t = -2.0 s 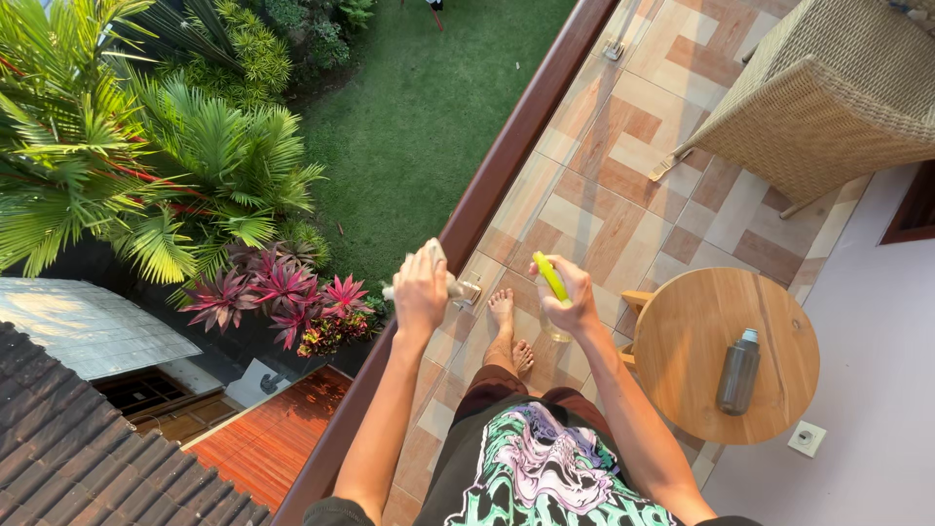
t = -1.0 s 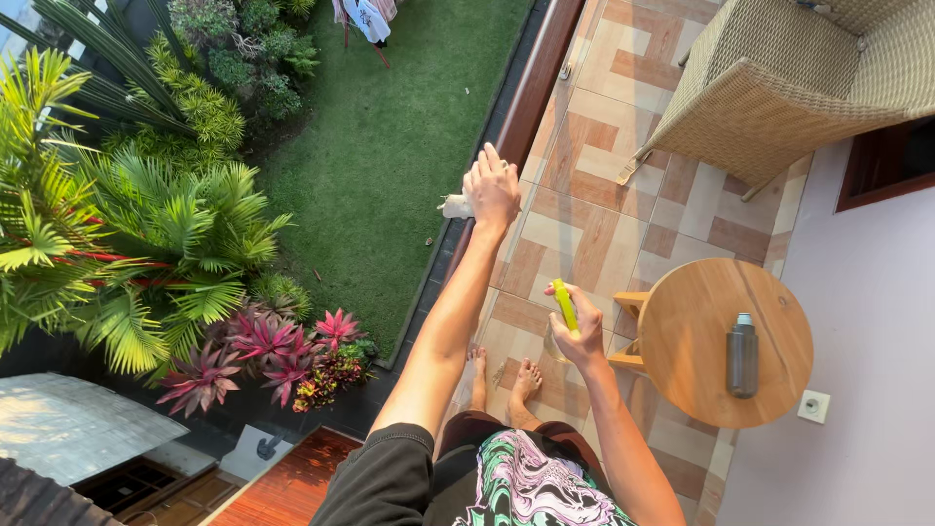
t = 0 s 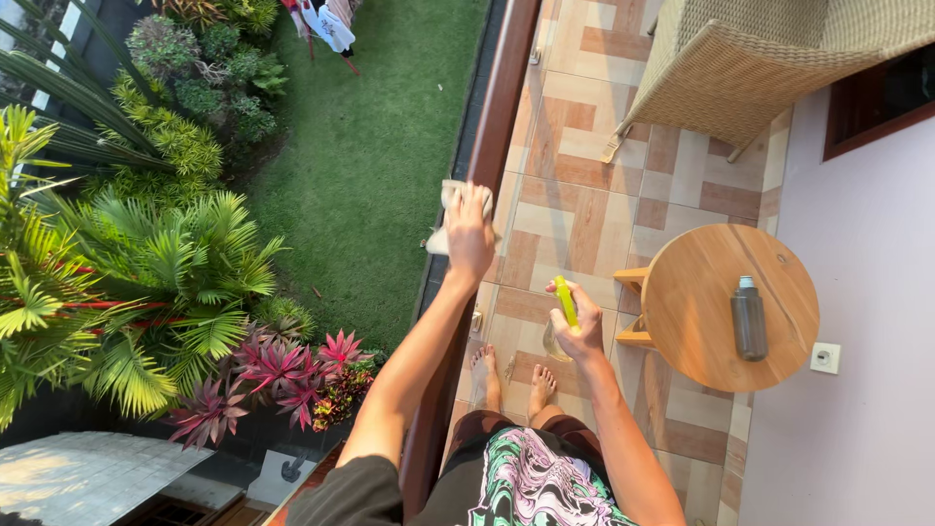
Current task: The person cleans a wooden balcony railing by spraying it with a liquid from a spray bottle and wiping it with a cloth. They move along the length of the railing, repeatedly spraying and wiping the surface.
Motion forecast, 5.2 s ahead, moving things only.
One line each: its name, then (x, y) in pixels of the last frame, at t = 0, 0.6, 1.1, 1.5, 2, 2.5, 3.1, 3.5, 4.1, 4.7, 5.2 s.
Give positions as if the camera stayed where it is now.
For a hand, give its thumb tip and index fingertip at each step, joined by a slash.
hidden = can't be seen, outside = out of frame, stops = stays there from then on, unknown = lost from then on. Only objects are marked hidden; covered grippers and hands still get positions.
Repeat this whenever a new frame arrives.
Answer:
beige cleaning cloth: (456, 219) (464, 180) (468, 320) (478, 372) (475, 248) (476, 201) (469, 390) (485, 363) (487, 230) (473, 343) (470, 382)
spray bottle with yellow nozzle: (562, 311) (575, 318) (591, 339) (595, 342) (593, 336) (592, 340) (610, 353) (627, 356) (608, 343) (577, 363) (581, 391)
left hand: (485, 215)/(480, 188) (495, 214)/(493, 194) (509, 357)/(502, 327) (521, 392)/(496, 359) (511, 239)/(491, 216) (503, 225)/(500, 190) (502, 403)/(481, 373) (520, 348)/(494, 325) (515, 244)/(503, 212) (505, 369)/(490, 335) (481, 388)/(455, 360)
right hand: (556, 312)/(554, 290) (569, 317)/(565, 294) (585, 341)/(575, 319) (591, 344)/(578, 323) (585, 337)/(579, 313) (584, 341)/(579, 318) (603, 355)/(590, 335) (620, 359)/(607, 339) (602, 345)/(590, 324) (571, 360)/(558, 342) (574, 387)/(564, 379)

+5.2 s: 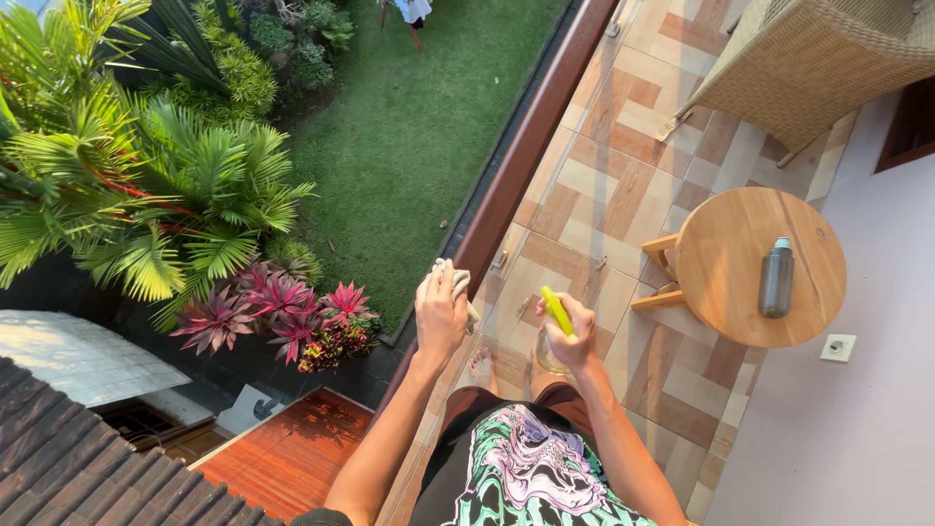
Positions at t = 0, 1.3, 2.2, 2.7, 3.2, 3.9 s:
beige cleaning cloth: (454, 285) (449, 319) (475, 185) (440, 274) (490, 167) (419, 297)
spray bottle with yellow nozzle: (555, 321) (548, 319) (544, 298) (538, 300) (556, 309) (559, 330)
left hand: (463, 294)/(447, 260) (454, 328)/(439, 296) (501, 212)/(507, 182) (468, 312)/(469, 290) (513, 201)/(515, 185) (443, 335)/(447, 295)
right hand: (550, 316)/(543, 306) (543, 319)/(538, 296) (537, 296)/(538, 273) (530, 298)/(530, 276) (549, 308)/(551, 285) (553, 329)/(548, 306)

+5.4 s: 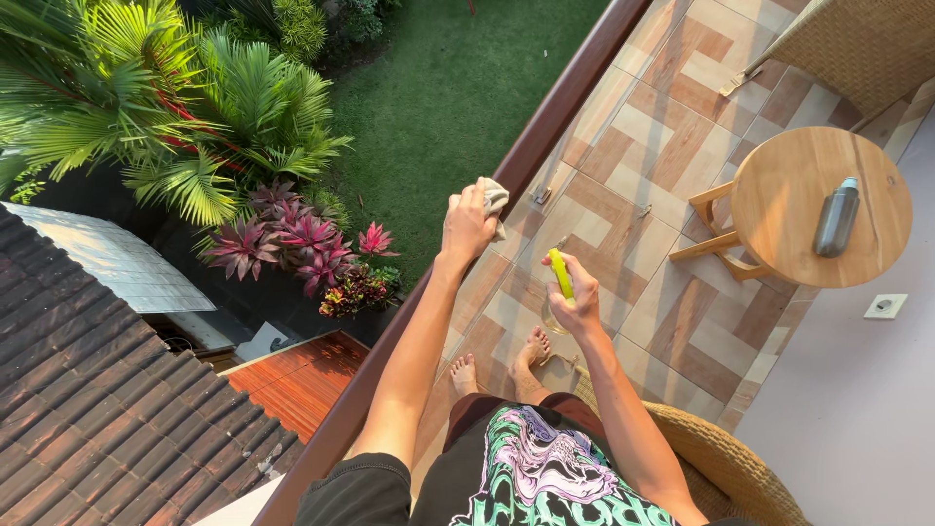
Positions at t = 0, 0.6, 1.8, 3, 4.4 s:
beige cleaning cloth: (491, 200) (449, 286) (492, 164) (413, 230) (472, 139)
spray bottle with yellow nozzle: (558, 285) (551, 281) (541, 299) (533, 263) (572, 255)
left hand: (495, 214)/(480, 178) (457, 294)/(442, 263) (516, 189)/(515, 152) (439, 257)/(428, 220) (504, 168)/(507, 127)
right hand: (554, 285)/(550, 260) (544, 279)/(542, 257) (533, 296)/(539, 272) (528, 262)/(517, 238) (566, 256)/(559, 231)

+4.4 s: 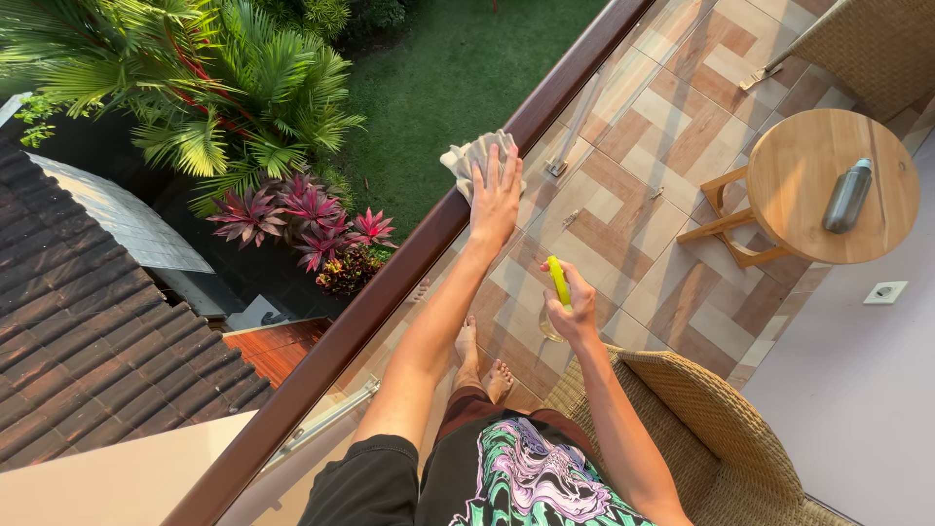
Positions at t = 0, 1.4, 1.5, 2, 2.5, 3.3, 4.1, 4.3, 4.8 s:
beige cleaning cloth: (479, 162) (454, 172) (455, 176) (410, 261) (407, 250) (456, 193) (483, 150) (490, 143) (499, 131)
spray bottle with yellow nozzle: (557, 292) (537, 280) (539, 280) (526, 280) (516, 286) (520, 266) (524, 267) (530, 264) (539, 246)
left hand: (505, 195)/(514, 157) (497, 200)/(493, 158) (491, 205)/(494, 162) (432, 295)/(432, 253) (454, 249)/(440, 213) (490, 208)/(455, 161) (514, 160)/(502, 115) (520, 144)/(513, 105) (531, 137)/(523, 96)
right hand: (551, 292)/(547, 267) (531, 280)/(525, 255) (532, 279)/(527, 254) (520, 280)/(513, 255) (511, 285)/(504, 259) (516, 260)/(519, 238) (519, 260)/(524, 240) (523, 259)/(530, 239) (533, 244)/(540, 223)

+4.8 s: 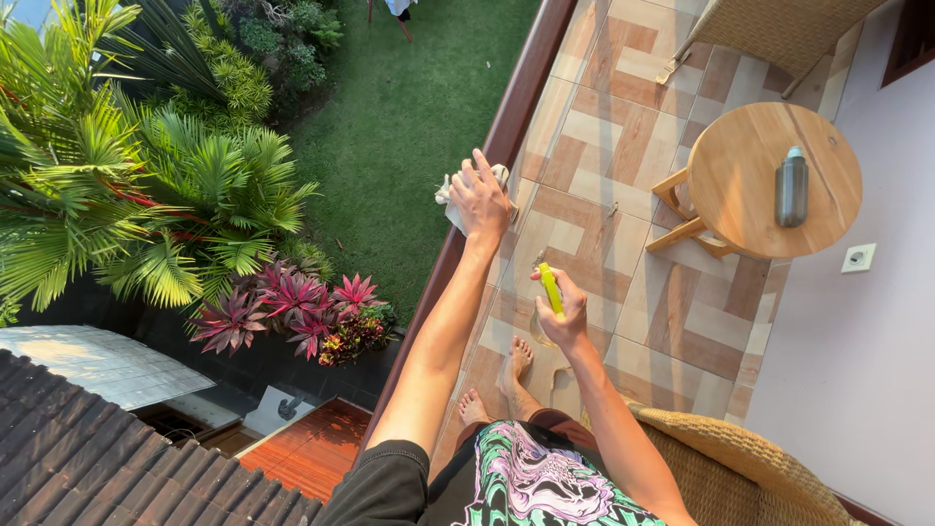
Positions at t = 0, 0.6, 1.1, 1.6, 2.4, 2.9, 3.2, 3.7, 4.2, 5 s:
beige cleaning cloth: (462, 194) (475, 176) (483, 144) (498, 99) (514, 27) outside outside outside outside outside
spray bottle with yellow nozzle: (548, 300) (569, 270) (570, 241) (561, 190) (558, 104) (589, 56) (604, 43) (620, 18) outside outside
left hand: (495, 188)/(472, 154) (507, 167)/(488, 133) (516, 132)/(499, 101) (530, 91)/(516, 57) (548, 21)/outside outside outside outside outside outside
right hand: (541, 299)/(539, 277) (563, 270)/(558, 248) (563, 240)/(561, 219) (554, 190)/(555, 168) (552, 103)/(555, 84) (581, 57)/(582, 37) (597, 42)/(598, 24) (612, 19)/outside outside outside

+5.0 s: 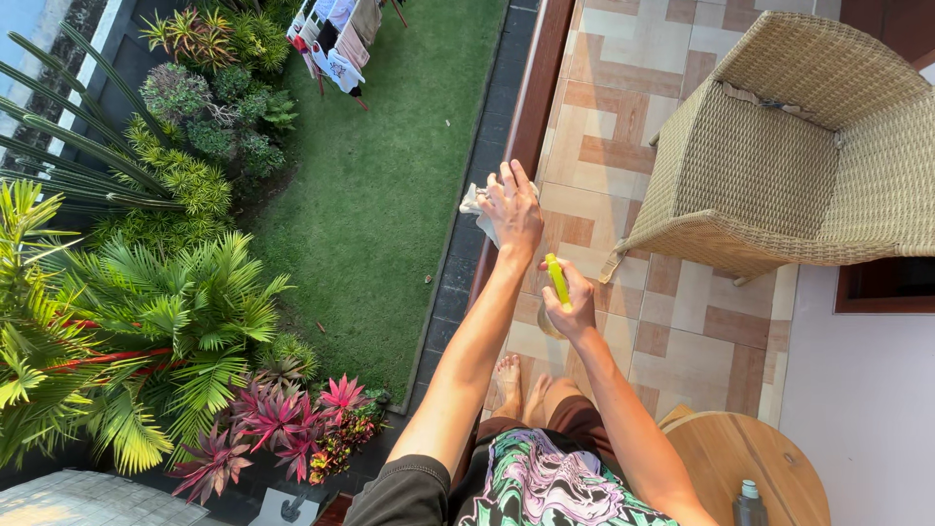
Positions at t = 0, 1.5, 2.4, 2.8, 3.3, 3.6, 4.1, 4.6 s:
beige cleaning cloth: (486, 206) (510, 32) outside outside outside outside outside outside
spray bottle with yellow nozzle: (555, 289) (610, 93) outside outside outside outside outside outside
left hand: (525, 195)/(511, 162) (549, 13)/outside outside outside outside outside outside outside
right hand: (547, 288)/(545, 266) (604, 95)/(600, 76) outside outside outside outside outside outside

